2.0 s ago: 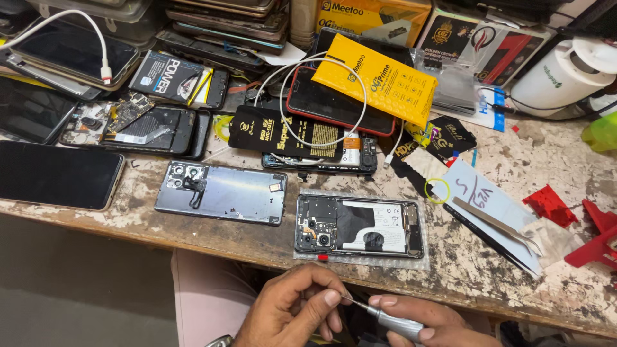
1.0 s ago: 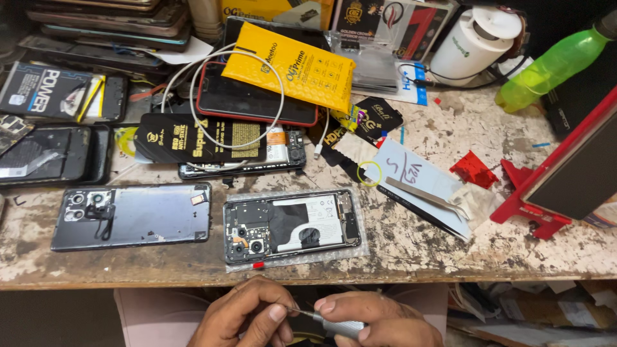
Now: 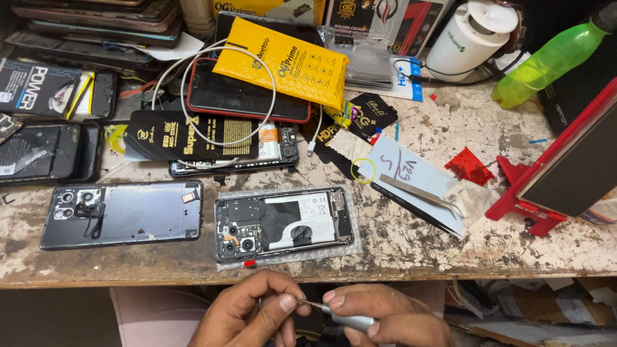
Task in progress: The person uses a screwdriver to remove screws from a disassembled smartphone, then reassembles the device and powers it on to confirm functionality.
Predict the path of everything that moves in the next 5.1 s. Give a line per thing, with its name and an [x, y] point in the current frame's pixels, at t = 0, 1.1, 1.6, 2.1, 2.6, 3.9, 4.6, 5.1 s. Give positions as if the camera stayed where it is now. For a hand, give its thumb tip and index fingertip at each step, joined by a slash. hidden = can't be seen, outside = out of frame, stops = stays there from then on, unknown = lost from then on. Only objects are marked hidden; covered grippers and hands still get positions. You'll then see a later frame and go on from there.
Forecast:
silver precision screwdriver: [351, 320] [390, 224] [383, 219] [372, 202] [366, 210] [368, 204] [400, 176] [309, 183]
left hand: [287, 300]/[297, 301] [339, 260]/[331, 219] [339, 261]/[331, 221] [338, 261]/[330, 221] [334, 259]/[329, 221] [334, 259]/[328, 223] [328, 276]/[314, 245] [260, 289]/[250, 245]
right hand: [346, 326]/[378, 317] [390, 240]/[403, 219] [379, 239]/[372, 213] [375, 213]/[398, 197] [361, 227]/[363, 197] [375, 212]/[371, 192] [389, 193]/[387, 175] [301, 188]/[324, 154]

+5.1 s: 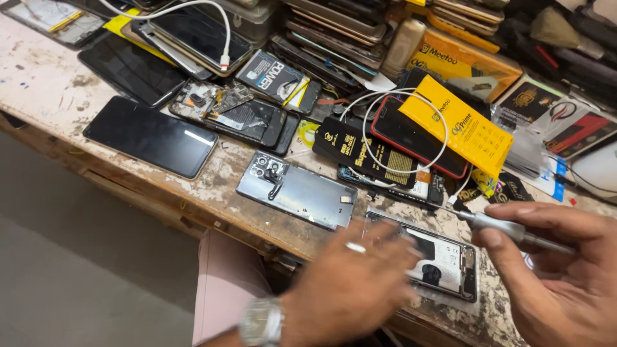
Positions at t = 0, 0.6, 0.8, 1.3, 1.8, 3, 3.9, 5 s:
silver precision screwdriver: [505, 228] [509, 251] [486, 243] [391, 229] [456, 267] [575, 282] [522, 272] [559, 277]
left hand: [416, 296]/[413, 256] [343, 254]/[332, 206] [343, 254]/[326, 204] [332, 259]/[312, 205] [366, 244]/[376, 222] [472, 322]/[476, 272] [467, 325]/[464, 270] [470, 313]/[471, 268]
right hand: [493, 230]/[536, 211] [494, 257]/[533, 238] [471, 251]/[501, 229] [364, 238]/[370, 213] [439, 273]/[473, 253] [556, 293]/[581, 270] [515, 289]/[524, 268] [571, 288]/[556, 267]

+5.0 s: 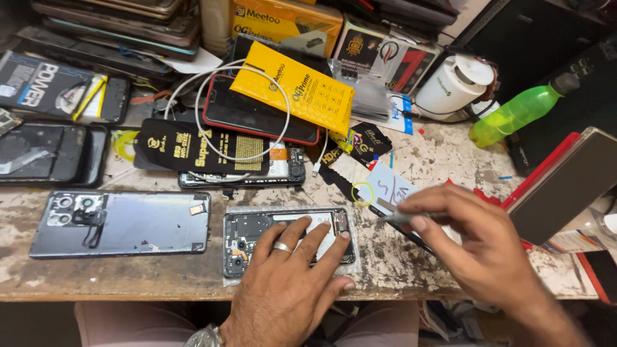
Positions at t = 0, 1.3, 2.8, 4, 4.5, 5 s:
silver precision screwdriver: [409, 217] [383, 334] [390, 229] [375, 212] stops
left hand: [348, 281]/[340, 235] [324, 308]/[327, 301] [358, 296]/[350, 249] stops
right hand: [418, 223]/[406, 208] outside/[404, 342] [389, 245]/[393, 232] [377, 225]/[387, 209] [373, 220]/[395, 210] [364, 220]/[382, 211]

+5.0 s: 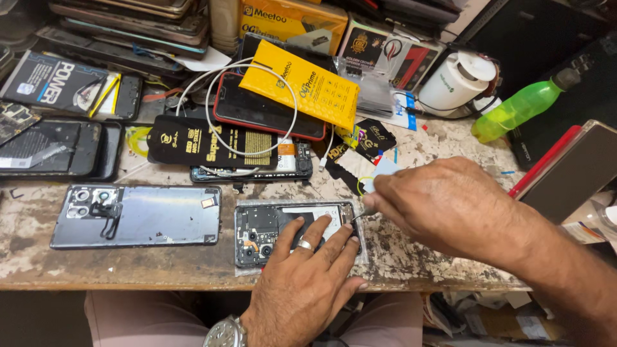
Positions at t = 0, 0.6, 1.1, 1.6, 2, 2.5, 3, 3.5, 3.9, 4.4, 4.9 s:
silver precision screwdriver: [376, 206] [376, 208] [377, 207] [380, 210] [382, 189] [224, 233] [175, 246] [181, 244] [318, 253] [378, 271] [383, 284]
left hand: [361, 286]/[351, 243] [360, 286]/[350, 243] [361, 286]/[350, 245] [360, 287]/[351, 245] [361, 294]/[352, 249] [286, 342]/[292, 322] [131, 298]/[117, 285] [124, 301]/[113, 287] [223, 275]/[239, 247] [299, 269]/[308, 262] [311, 276]/[317, 274]
right hand: [367, 214]/[383, 206] [373, 212]/[384, 204] [370, 224]/[365, 203] [374, 224]/[369, 206] [365, 199]/[372, 182] [212, 249]/[210, 227] [165, 259]/[157, 241] [166, 260]/[159, 239] [315, 261]/[314, 240] [369, 278]/[376, 260] [376, 285]/[383, 271]

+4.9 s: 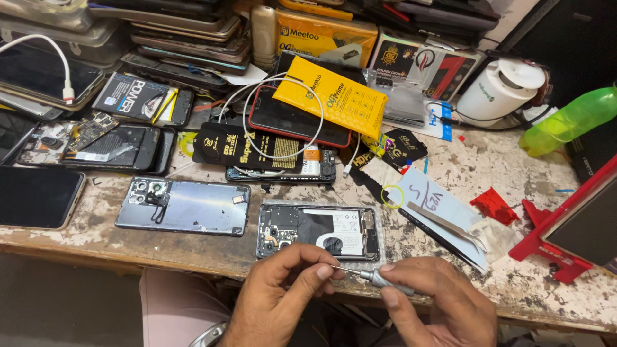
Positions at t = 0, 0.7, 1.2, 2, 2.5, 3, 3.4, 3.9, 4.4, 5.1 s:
silver precision screwdriver: [393, 282] [432, 257] [399, 234] [389, 217] [387, 224] [387, 220] [385, 217] [378, 224] [379, 224] [315, 214]
left hand: [325, 268]/[332, 268] [355, 294]/[348, 248] [371, 325]/[367, 265] [373, 321]/[364, 265] [374, 322]/[363, 265] [372, 322]/[363, 266] [372, 323]/[363, 266] [374, 322]/[365, 266] [375, 318]/[363, 267] [216, 274]/[204, 244]
right hand: [387, 283]/[394, 269] [434, 266]/[435, 252] [393, 249]/[388, 233] [384, 232]/[400, 219] [381, 229]/[394, 215] [384, 225]/[409, 219] [383, 224]/[408, 217] [361, 233]/[364, 209] [382, 241]/[369, 224] [313, 219]/[307, 203]

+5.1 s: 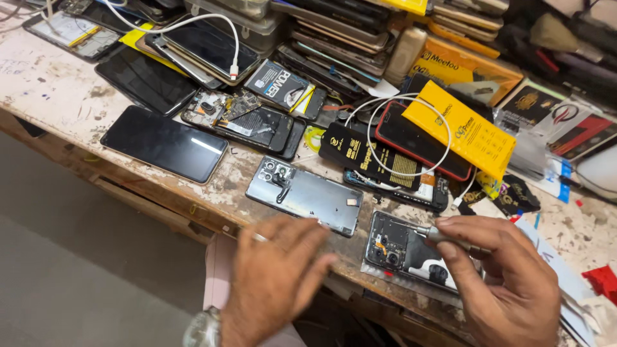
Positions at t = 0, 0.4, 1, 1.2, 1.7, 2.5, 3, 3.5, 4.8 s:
silver precision screwdriver: [451, 240] [445, 244] [438, 247] [426, 242] [416, 242] [478, 264] [533, 270] hidden outside
left hand: [333, 264]/[327, 234] [340, 252]/[315, 196] [342, 253]/[322, 200] [337, 245]/[314, 197] [351, 252]/[337, 208] [338, 213]/[341, 204] [395, 243]/[400, 255] [414, 258]/[407, 260] [370, 244]/[375, 255]
right hand: [447, 244]/[447, 227] [440, 252]/[437, 233] [428, 254]/[427, 235] [418, 249]/[419, 234] [403, 248]/[405, 232] [469, 271]/[472, 257] [511, 256]/[511, 227] [431, 279]/[448, 264] outside

